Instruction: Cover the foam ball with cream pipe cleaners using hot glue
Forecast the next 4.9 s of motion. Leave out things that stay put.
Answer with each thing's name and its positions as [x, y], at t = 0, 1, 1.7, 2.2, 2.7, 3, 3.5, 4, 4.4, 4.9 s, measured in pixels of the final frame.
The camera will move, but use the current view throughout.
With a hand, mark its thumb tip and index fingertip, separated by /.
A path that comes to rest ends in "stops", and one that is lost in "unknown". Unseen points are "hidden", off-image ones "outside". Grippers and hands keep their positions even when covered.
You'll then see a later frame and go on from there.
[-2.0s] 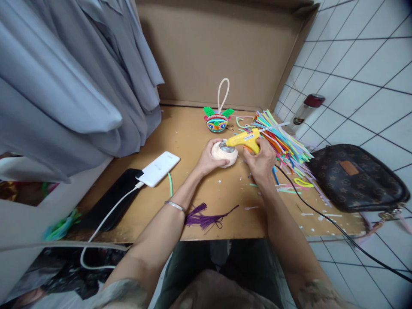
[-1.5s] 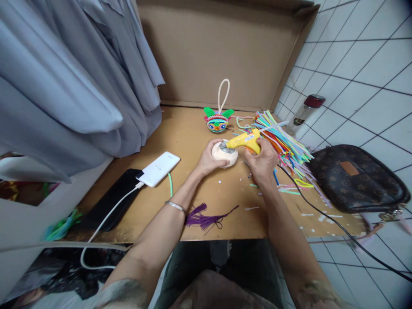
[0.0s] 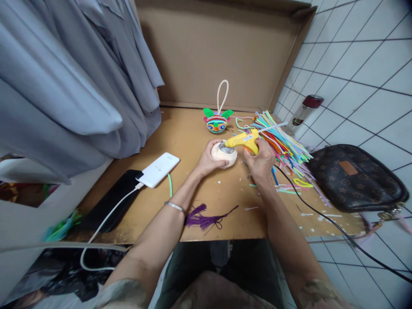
yellow hot glue gun: [245, 139] [254, 152] [259, 155] stops
left hand: [228, 163]/[222, 143] [230, 165]/[221, 143] [232, 165]/[231, 148] [231, 166]/[228, 146] [228, 166]/[227, 145] [228, 166]/[227, 145] [229, 166]/[228, 145] [221, 152]/[227, 146] stops
right hand: [245, 150]/[250, 143] [253, 156]/[261, 155] [227, 155]/[228, 156] [232, 151]/[229, 153] [229, 153]/[225, 155] [227, 154]/[224, 156] [226, 155]/[223, 157] stops

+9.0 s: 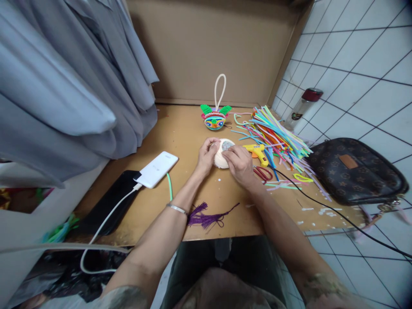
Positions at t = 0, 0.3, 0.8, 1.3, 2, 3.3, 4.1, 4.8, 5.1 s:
yellow hot glue gun: [259, 151] [259, 151] [259, 151] [259, 151] [253, 150] [251, 131] stops
left hand: [219, 143]/[218, 144] [223, 151]/[224, 142] [226, 154]/[227, 146] [233, 161]/[228, 144] [224, 156]/[215, 139] [226, 156]/[220, 136] stops
right hand: [224, 154]/[220, 157] [229, 151]/[223, 153] [230, 150]/[224, 153] [233, 147]/[226, 148] [250, 151]/[258, 149] [247, 139]/[251, 137] [247, 141]/[251, 139] stops

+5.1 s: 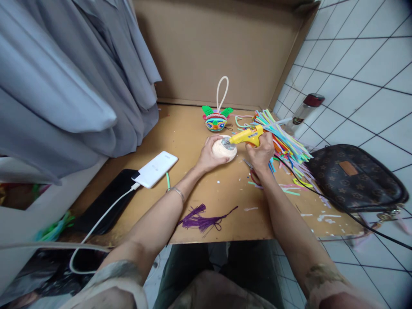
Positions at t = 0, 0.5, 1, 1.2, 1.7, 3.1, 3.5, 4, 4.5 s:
yellow hot glue gun: [249, 136] [249, 135] [249, 136] [248, 136] [248, 135] [248, 137] [253, 136] [251, 149] [260, 153]
right hand: [248, 143]/[253, 144] [248, 142]/[252, 142] [249, 142]/[253, 142] [248, 141]/[252, 142] [248, 143]/[252, 142] [249, 143]/[251, 143] [250, 144]/[254, 142] [247, 153]/[256, 152] [225, 147]/[230, 148]

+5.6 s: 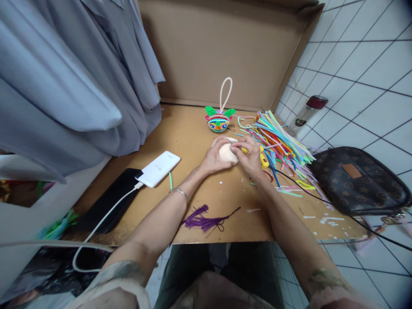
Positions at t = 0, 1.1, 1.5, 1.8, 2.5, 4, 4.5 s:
left hand: [231, 163]/[231, 143] [230, 163]/[230, 142] [230, 163]/[231, 142] [230, 163]/[231, 143] [231, 164]/[233, 143] [227, 148]/[228, 144] [227, 148]/[228, 144]

